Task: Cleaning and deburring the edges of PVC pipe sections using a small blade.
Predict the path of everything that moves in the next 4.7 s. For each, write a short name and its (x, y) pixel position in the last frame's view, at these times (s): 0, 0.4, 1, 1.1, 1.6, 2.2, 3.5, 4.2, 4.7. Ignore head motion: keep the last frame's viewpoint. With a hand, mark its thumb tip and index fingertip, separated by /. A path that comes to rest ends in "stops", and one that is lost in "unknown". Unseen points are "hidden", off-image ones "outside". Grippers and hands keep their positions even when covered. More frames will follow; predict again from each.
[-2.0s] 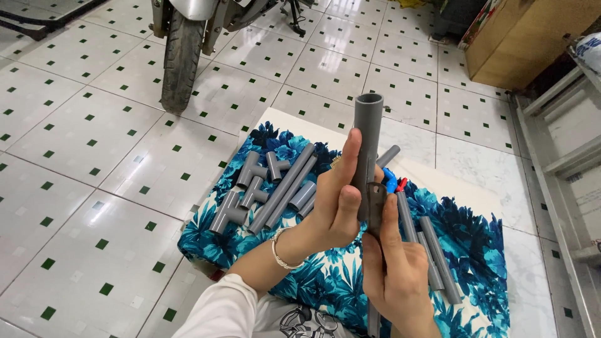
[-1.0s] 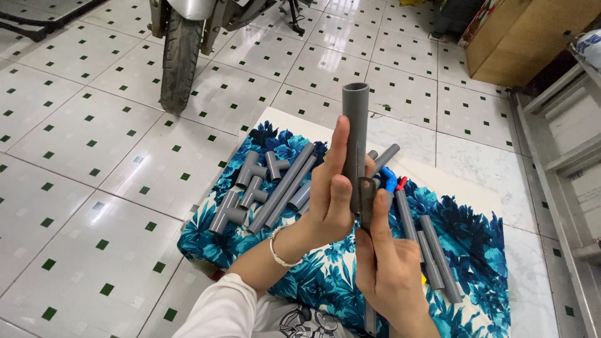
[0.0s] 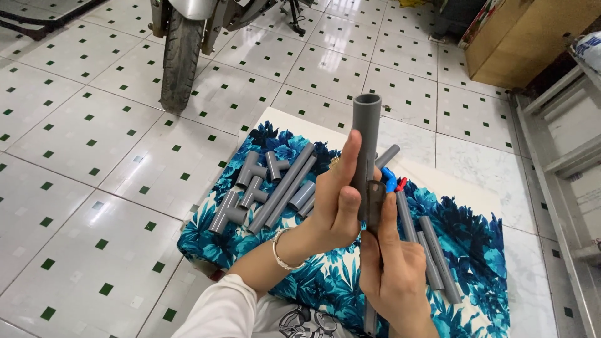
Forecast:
left hand: (356, 191)/(360, 137) (363, 199)/(370, 143) (359, 199)/(368, 142) (358, 200)/(368, 144) (359, 199)/(366, 143) (355, 195)/(363, 139) (352, 199)/(376, 144) (359, 191)/(352, 127) (373, 187)/(372, 125)

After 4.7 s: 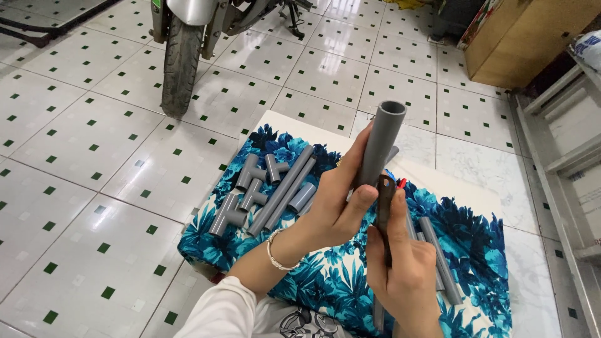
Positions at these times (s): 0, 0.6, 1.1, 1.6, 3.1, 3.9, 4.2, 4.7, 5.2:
gray PVC pipe section: (377, 155) (379, 158) (377, 158) (374, 159) (377, 157) (364, 159) (369, 161) (359, 161) (363, 165)
left hand: (373, 188)/(371, 126) (388, 192)/(380, 128) (379, 184)/(382, 128) (363, 179)/(380, 148) (363, 191)/(371, 140) (352, 192)/(354, 143) (357, 196)/(358, 147) (351, 195)/(352, 145) (352, 197)/(355, 150)

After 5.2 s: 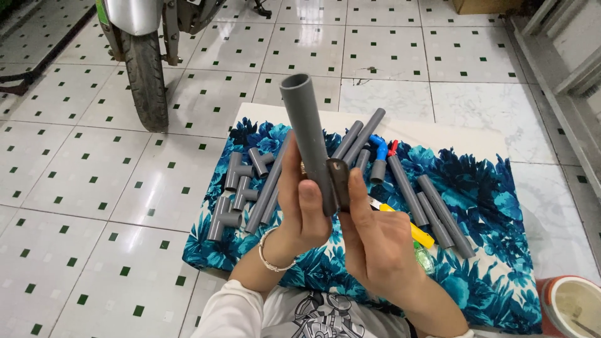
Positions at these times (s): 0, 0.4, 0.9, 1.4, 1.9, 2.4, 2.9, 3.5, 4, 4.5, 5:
gray PVC pipe section: (312, 146) (310, 143) (325, 151) (316, 143) (288, 137) (296, 137) (297, 137) (290, 139) (306, 146) (316, 143) (295, 143)
small knife with dark handle: (341, 191) (339, 190) (353, 192) (346, 189) (323, 195) (332, 193) (331, 193) (325, 192) (337, 192) (343, 191) (329, 194)
left hand: (307, 183)/(300, 131) (304, 180)/(298, 126) (319, 188)/(312, 131) (311, 181)/(306, 123) (283, 170)/(278, 116) (292, 171)/(287, 116) (292, 171)/(289, 117) (286, 172)/(281, 119) (300, 179)/(297, 125) (311, 179)/(308, 121) (292, 180)/(285, 126)
right hand: (344, 215)/(355, 172) (344, 214)/(352, 170) (348, 214)/(364, 171) (347, 213)/(355, 169) (333, 219)/(335, 175) (338, 217)/(344, 174) (339, 220)/(343, 174) (336, 220)/(339, 173) (341, 217)/(348, 171) (344, 216)/(354, 172) (336, 219)/(340, 174)

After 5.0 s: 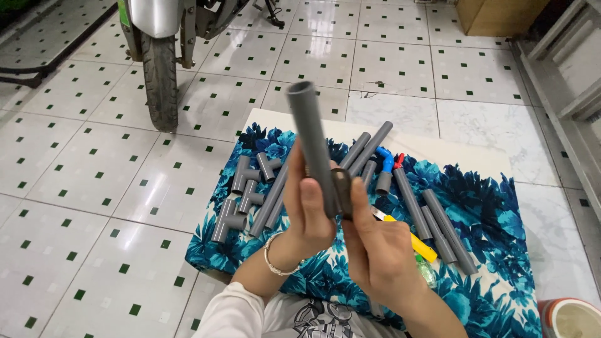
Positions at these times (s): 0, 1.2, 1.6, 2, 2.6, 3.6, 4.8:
gray PVC pipe section: (315, 148) (335, 146) (299, 147) (329, 148) (323, 142) (329, 142) (340, 149)
small knife with dark handle: (343, 199) (361, 196) (339, 200) (354, 194) (353, 200) (356, 198) (363, 197)
left hand: (310, 182)/(306, 132) (326, 181)/(325, 128) (300, 181)/(290, 132) (317, 185)/(329, 137) (311, 177)/(321, 131) (314, 176)/(325, 131) (325, 183)/(340, 136)
right hand: (348, 225)/(356, 180) (358, 221)/(371, 175) (347, 225)/(349, 180) (356, 220)/(363, 173) (357, 223)/(365, 179) (358, 220)/(368, 176) (360, 219)/(374, 175)

